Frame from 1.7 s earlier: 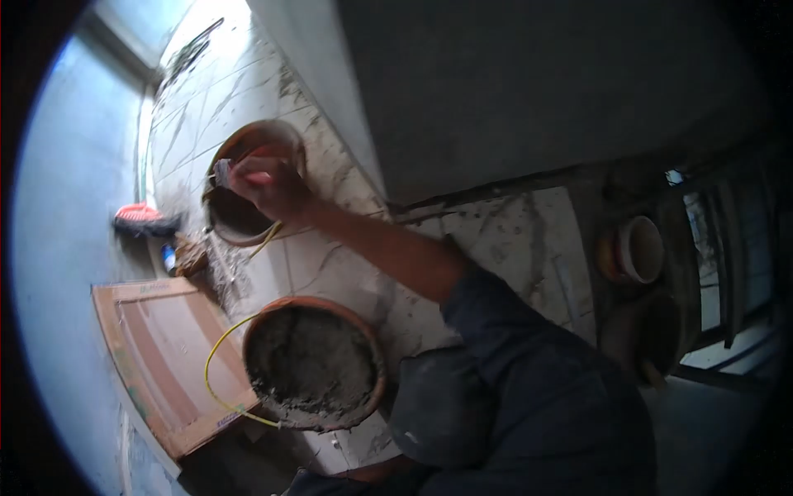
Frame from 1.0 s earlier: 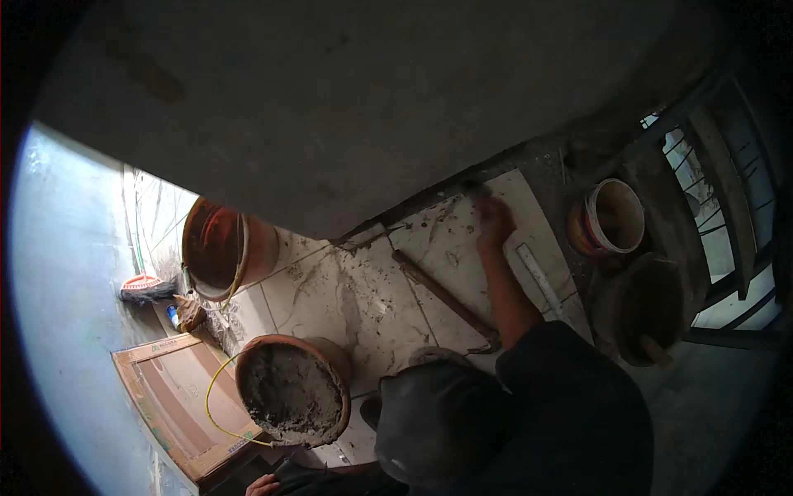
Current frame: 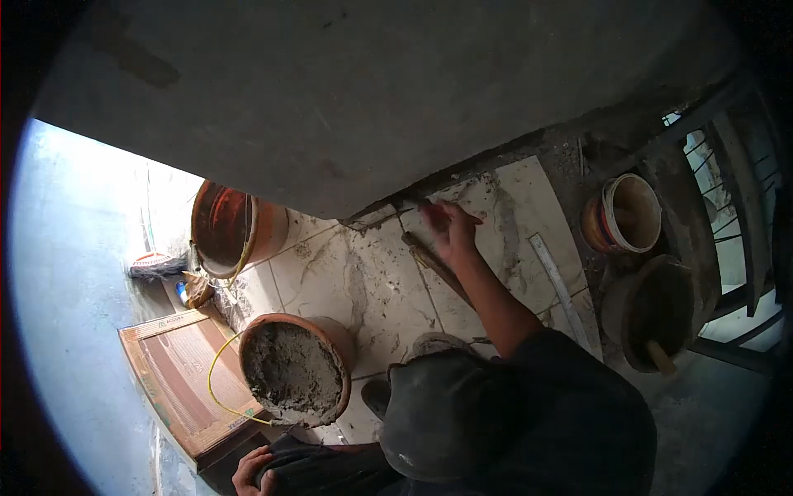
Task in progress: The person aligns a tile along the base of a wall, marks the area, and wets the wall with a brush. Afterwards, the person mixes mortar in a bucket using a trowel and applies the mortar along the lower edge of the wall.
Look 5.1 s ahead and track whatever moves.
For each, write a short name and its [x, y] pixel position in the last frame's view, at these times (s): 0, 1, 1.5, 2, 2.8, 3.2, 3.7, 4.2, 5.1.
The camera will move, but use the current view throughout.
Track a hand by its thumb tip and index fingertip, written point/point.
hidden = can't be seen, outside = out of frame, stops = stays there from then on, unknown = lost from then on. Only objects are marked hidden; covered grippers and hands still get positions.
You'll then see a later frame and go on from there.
red-handled paintbrush: [425, 208] [522, 190] [249, 216] [251, 211] [255, 203] stops
wooden-handled trowel: [654, 350] [654, 350] [654, 350] [654, 350] [513, 379] [350, 373] [277, 378] [229, 371] [320, 385]
left hand: [273, 471]/[269, 457] [258, 485]/[265, 470] [230, 449]/[224, 441] [241, 389]/[244, 384] [225, 371]/[248, 365] [218, 373]/[245, 365] [220, 352]/[248, 352] [218, 353]/[243, 352] [223, 370]/[248, 363]
right hand: [446, 202]/[440, 202] [540, 193]/[533, 192] [215, 254]/[212, 246] [582, 327]/[587, 319] [715, 319]/[721, 324] [417, 385]/[416, 368] [307, 381]/[303, 370] [256, 371]/[259, 368] [347, 394]/[352, 383]

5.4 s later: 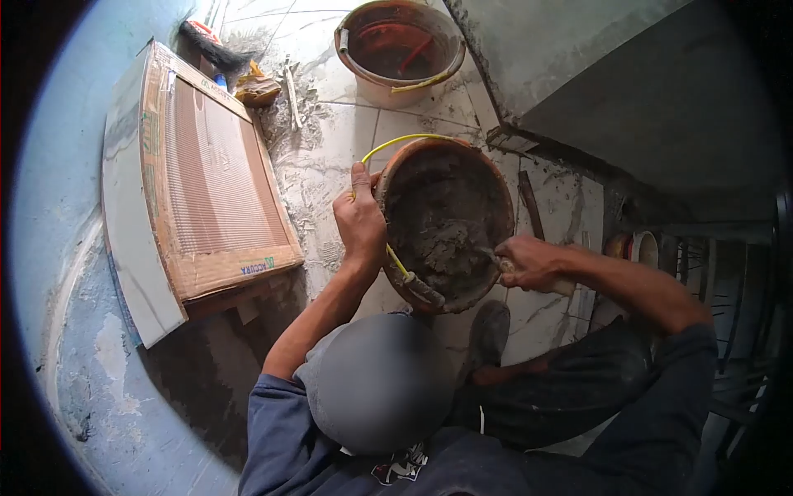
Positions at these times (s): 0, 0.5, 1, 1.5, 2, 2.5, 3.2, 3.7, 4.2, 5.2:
orange mortar bucket with yellow handle: [445, 224] [457, 223] [458, 217] [448, 216] [445, 223] [454, 225] [446, 223] [465, 221] [459, 224] [425, 230]
wooden-handled trowel: [492, 255] [494, 271] [496, 270] [496, 215] [502, 241] [486, 255] [499, 246] [483, 260] [490, 258] [578, 255]
left hand: [356, 166]/[391, 178] [381, 164]/[407, 184] [381, 159]/[412, 179] [358, 153]/[399, 166] [352, 165]/[393, 178] [370, 165]/[406, 184] [353, 162]/[394, 175] [374, 171]/[406, 181] [375, 160]/[409, 173] [310, 197]/[349, 196]
right hand: [505, 275]/[510, 271] [515, 297]/[513, 277] [518, 293]/[518, 279] [527, 245]/[526, 233] [524, 267]/[535, 272] [498, 265]/[510, 281] [519, 263]/[531, 272] [503, 278]/[510, 281] [514, 271]/[521, 278] [595, 283]/[581, 274]

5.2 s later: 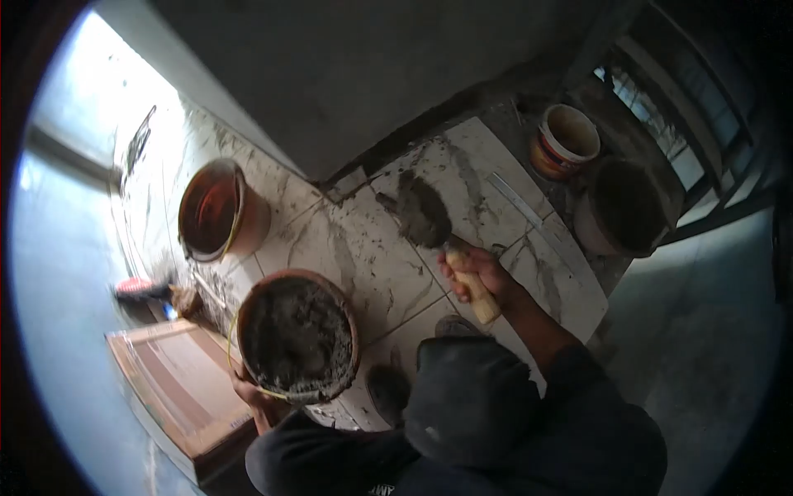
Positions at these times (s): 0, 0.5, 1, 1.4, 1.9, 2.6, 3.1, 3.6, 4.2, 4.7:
orange mortar bucket with yellow handle: [299, 336] [289, 343] [295, 338] [312, 320] [311, 323] [296, 339] [285, 350] stops
wooden-handled trowel: [440, 242] [514, 149] [443, 187] [355, 283] [358, 347] [518, 192] [458, 151] [464, 140] [442, 123] [531, 158]
left hand: [230, 364]/[251, 346] [224, 367]/[240, 376] [227, 361]/[249, 345] [223, 332]/[248, 320] [226, 325]/[255, 313] [230, 369]/[254, 354] [226, 377]/[239, 383] [230, 377]/[250, 366] stops
right hand: [455, 267]/[438, 268] [476, 136]/[494, 141] [443, 232]/[446, 215] [397, 295]/[385, 286] [381, 365]/[379, 359] [497, 221]/[487, 201] [426, 157]/[433, 152] [440, 137]/[448, 138] [420, 121]/[425, 119] [508, 157]/[512, 151]

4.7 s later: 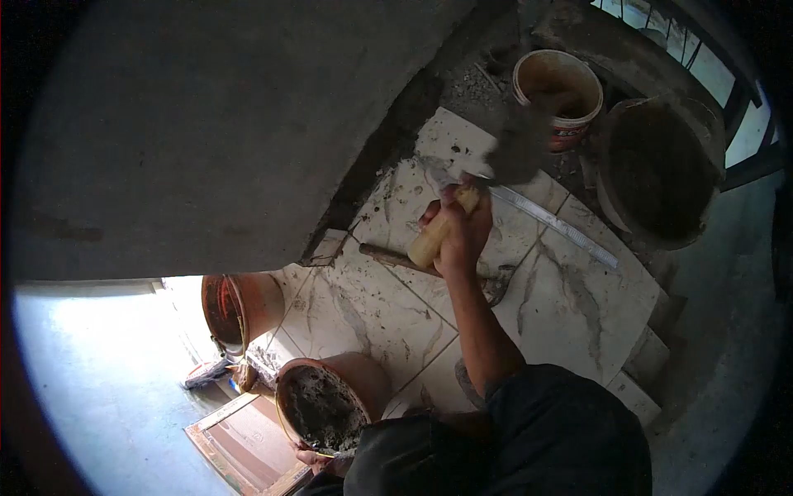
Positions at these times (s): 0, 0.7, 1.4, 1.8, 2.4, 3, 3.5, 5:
orange mortar bucket with yellow handle: [328, 404] [329, 396] [315, 415] [305, 416] [303, 417] [307, 414] [302, 423] [332, 402]
wooden-handled trowel: [488, 179] [329, 374] [368, 404] [363, 405] [338, 435] [365, 397] [348, 433] [413, 211]
left hand: [286, 442]/[297, 432] [275, 429]/[287, 418] [257, 420]/[277, 406] [252, 418]/[271, 403] [254, 419]/[274, 404] [256, 422]/[275, 407] [255, 425]/[277, 407] [283, 432]/[298, 420]
right hand: [450, 197]/[460, 177] [365, 387]/[357, 375] [393, 417]/[394, 407] [383, 418]/[386, 411] [357, 458]/[361, 449] [380, 416]/[382, 401] [372, 460]/[374, 447] [394, 237]/[399, 230]

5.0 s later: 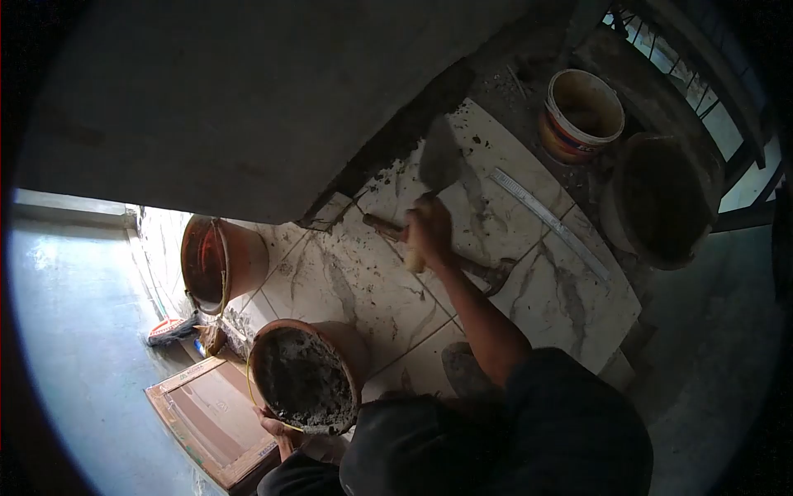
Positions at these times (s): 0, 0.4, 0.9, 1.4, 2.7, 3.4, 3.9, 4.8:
orange mortar bucket with yellow handle: [307, 376] [307, 378] [306, 377] [306, 377] [289, 389] [311, 363] [312, 372] [309, 377]
wooden-handled trowel: [432, 188] [450, 140] [384, 183] [387, 158] [368, 373] [344, 374] [534, 225] [399, 148]
left hand: [252, 404]/[270, 392] [250, 406]/[265, 396] [251, 403]/[270, 396] [253, 403]/[270, 391] [231, 394]/[256, 375] [243, 392]/[259, 375] [257, 410]/[273, 402] [257, 408]/[274, 394]
right hand: [409, 211]/[415, 204] [459, 137]/[442, 145] [393, 181]/[378, 193] [388, 157]/[372, 170] [389, 391]/[388, 378] [379, 397]/[371, 390] [462, 220]/[489, 202] [373, 154]/[385, 149]

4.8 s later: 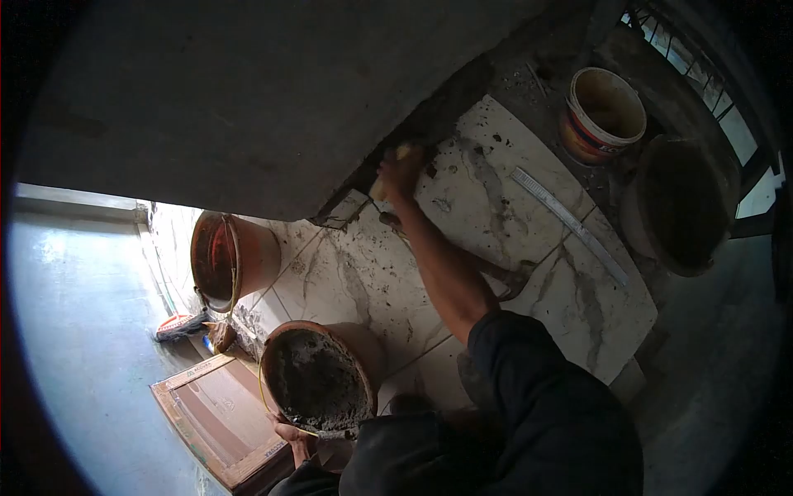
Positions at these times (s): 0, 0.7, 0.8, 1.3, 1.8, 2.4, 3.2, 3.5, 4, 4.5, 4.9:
wooden-handled trowel: [418, 145] [542, 197] [532, 211] [456, 173] [463, 167] [459, 168] [469, 171] [465, 169] [496, 152] [476, 185] [397, 181]
left hand: [265, 409]/[283, 395] [270, 408]/[284, 408] [264, 415]/[280, 406] [264, 410]/[282, 399] [265, 410]/[282, 397] [266, 410]/[281, 400] [266, 410]/[280, 399] [265, 412]/[281, 399] [265, 411]/[279, 396] [265, 411]/[279, 411] [264, 413]/[280, 397]
right hand: [391, 151]/[403, 146] [494, 195]/[499, 179] [477, 192]/[492, 192] [439, 184]/[438, 189] [462, 175]/[456, 182] [457, 169]/[450, 178] [474, 167]/[463, 178] [472, 166]/[463, 176] [481, 160]/[479, 166] [463, 206]/[470, 195] [375, 179]/[379, 176]

